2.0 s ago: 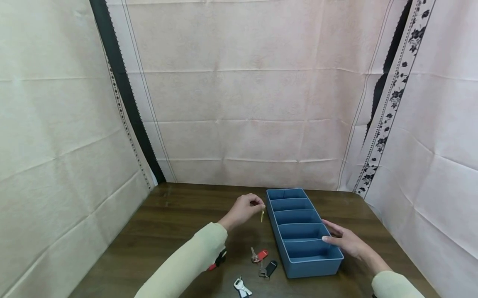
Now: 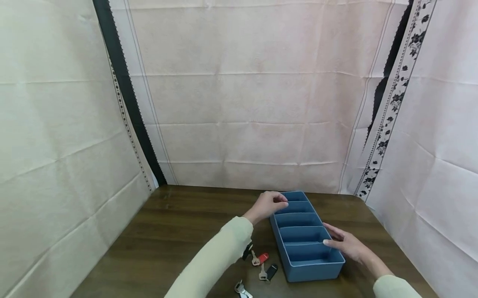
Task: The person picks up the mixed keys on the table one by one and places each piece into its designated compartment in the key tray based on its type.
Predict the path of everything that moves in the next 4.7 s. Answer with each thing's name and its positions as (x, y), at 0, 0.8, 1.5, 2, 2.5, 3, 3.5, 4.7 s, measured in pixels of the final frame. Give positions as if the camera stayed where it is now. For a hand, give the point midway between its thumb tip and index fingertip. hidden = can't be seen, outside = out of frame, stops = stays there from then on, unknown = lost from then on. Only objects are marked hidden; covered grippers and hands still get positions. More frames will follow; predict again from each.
key with red tag: (211, 267) (211, 267) (211, 267) (212, 265) (213, 266) (214, 266) (217, 261) (230, 241)
left hand: (286, 203) (243, 220) (206, 246) (205, 264) (205, 271) (206, 271) (210, 262) (229, 235)

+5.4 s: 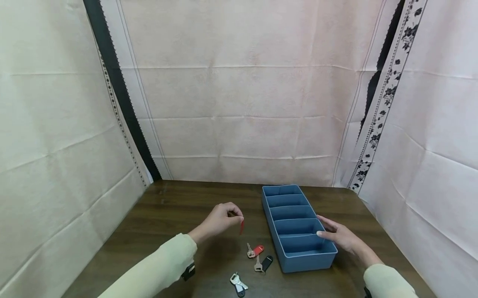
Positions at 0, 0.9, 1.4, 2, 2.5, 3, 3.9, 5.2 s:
key with red tag: (242, 225) (274, 216) (290, 219) (297, 223) hidden hidden hidden hidden
left hand: (241, 219) (274, 210) (290, 214) (298, 216) (293, 213) (282, 212) (259, 222) (249, 254)

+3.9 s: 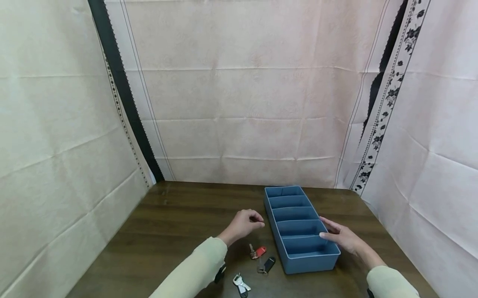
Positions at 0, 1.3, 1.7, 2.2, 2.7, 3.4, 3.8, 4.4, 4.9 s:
key with red tag: (257, 252) (257, 253) (259, 253) (259, 253) (254, 246) (255, 231) (258, 223) (265, 217) (275, 215)
left hand: (262, 223) (252, 255) (253, 257) (253, 257) (252, 244) (254, 225) (258, 218) (265, 212) (274, 208)

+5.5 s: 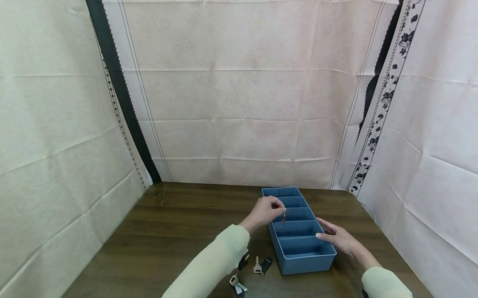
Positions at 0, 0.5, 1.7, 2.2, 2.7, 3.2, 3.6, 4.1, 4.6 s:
key with red tag: (284, 218) (293, 222) hidden hidden hidden hidden hidden hidden hidden
left hand: (283, 211) (293, 215) (285, 213) (268, 218) (256, 229) (245, 239) (240, 250) (236, 266) (234, 273)

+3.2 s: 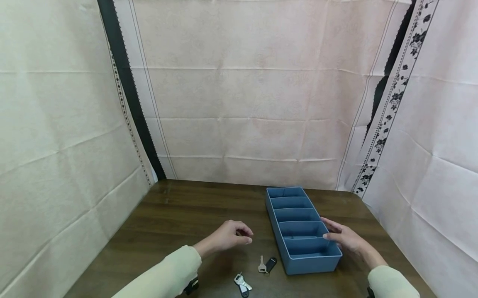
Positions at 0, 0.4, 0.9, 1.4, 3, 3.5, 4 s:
bunch of silver keys with dark tag: (243, 285) (243, 285) (243, 285) (243, 285) (243, 278) (242, 248) (254, 234)
left hand: (251, 238) (246, 249) (241, 265) (239, 272) (239, 267) (243, 244) (254, 228)

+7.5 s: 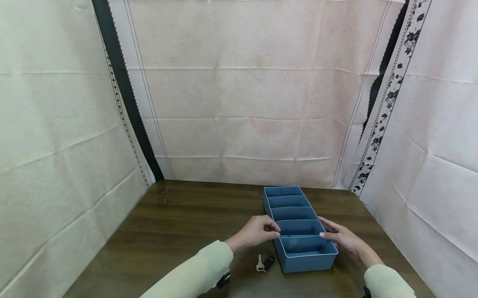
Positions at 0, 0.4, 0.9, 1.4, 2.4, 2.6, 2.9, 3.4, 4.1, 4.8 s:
single key with black tag: (265, 264) (265, 264) (267, 264) (268, 264) (270, 264) (270, 264) (269, 262) (266, 259) (270, 244) (283, 236)
left hand: (278, 234) (268, 247) (263, 264) (263, 270) (264, 272) (264, 271) (263, 267) (263, 253) (269, 235) (283, 227)

